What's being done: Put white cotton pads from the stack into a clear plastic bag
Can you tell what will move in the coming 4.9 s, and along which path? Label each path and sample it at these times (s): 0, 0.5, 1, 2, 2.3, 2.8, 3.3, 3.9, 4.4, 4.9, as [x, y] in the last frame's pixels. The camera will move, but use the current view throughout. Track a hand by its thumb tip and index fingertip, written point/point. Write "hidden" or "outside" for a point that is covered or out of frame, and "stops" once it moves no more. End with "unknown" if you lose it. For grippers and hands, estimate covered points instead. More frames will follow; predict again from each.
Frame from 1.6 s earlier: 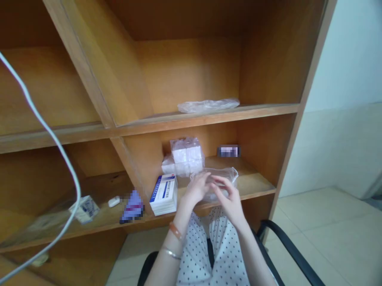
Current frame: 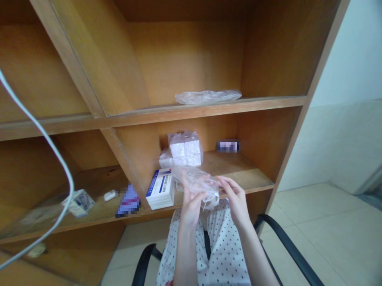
empty clear plastic bag: [199, 184] [208, 175] [219, 183] [217, 192] [214, 198] [213, 198] [208, 208] [232, 183] [247, 180] [243, 178]
left hand: [208, 191]/[185, 170] [209, 190]/[204, 175] [192, 185]/[193, 184] [203, 191]/[201, 178] [204, 187]/[202, 179] [190, 179]/[195, 182] [186, 152]/[190, 156] [222, 144]/[220, 142] [241, 183]/[236, 174] [238, 174]/[235, 168]
right hand: [222, 181]/[217, 179] [232, 180]/[234, 175] [254, 179]/[257, 178] [238, 180]/[234, 178] [227, 186]/[227, 179] [232, 183]/[233, 181] [263, 178]/[263, 174] [246, 183]/[249, 183] [265, 177]/[271, 177] [248, 165]/[249, 157]

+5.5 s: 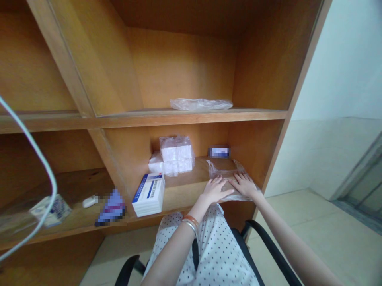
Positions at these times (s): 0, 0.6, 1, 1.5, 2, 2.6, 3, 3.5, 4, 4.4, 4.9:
left hand: [233, 192]/[228, 179] [231, 204]/[224, 180] [229, 206]/[223, 180] [220, 176]/[216, 168] [220, 180]/[213, 171] [164, 153]/[158, 149] [154, 154]/[155, 150] [162, 160]/[162, 160] [161, 158]/[161, 158] [158, 157]/[161, 153] [156, 154]/[158, 151]
right hand: [231, 181]/[233, 174] [239, 198]/[236, 175] [251, 191]/[241, 177] [230, 184]/[232, 164] [229, 175]/[233, 166] [235, 171]/[235, 164] [237, 171]/[236, 167] [237, 171]/[236, 170] stops

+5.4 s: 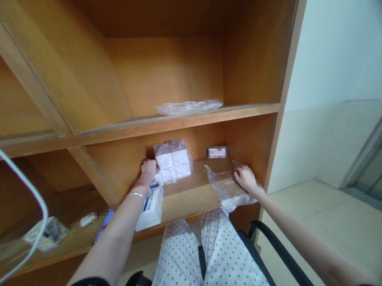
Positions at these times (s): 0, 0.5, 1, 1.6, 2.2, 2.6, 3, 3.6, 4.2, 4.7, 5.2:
empty clear plastic bag: [227, 188] [227, 188] [227, 188] [227, 193] [233, 189] [234, 183] [234, 187] [236, 184] stops
small bagged stack of white pads: [158, 175] [151, 160] [162, 164] [189, 195] [187, 198] [189, 196] [189, 198] [186, 200] [191, 199] [193, 195] [196, 200]
left hand: [155, 164]/[155, 164] [147, 145]/[148, 147] [159, 134]/[154, 136] [191, 169]/[191, 169] [189, 181]/[191, 177] [191, 176]/[192, 174] [194, 175]/[193, 167] [179, 179]/[183, 174] [175, 202]/[178, 207] [186, 178]/[190, 175] [185, 188]/[189, 185]
right hand: [237, 171]/[236, 172] [237, 171]/[235, 172] [237, 171]/[235, 172] [218, 173]/[214, 173] [233, 188]/[236, 185] [234, 185]/[235, 178] [223, 185]/[219, 177] [194, 196]/[193, 182] [212, 195]/[213, 202] unknown

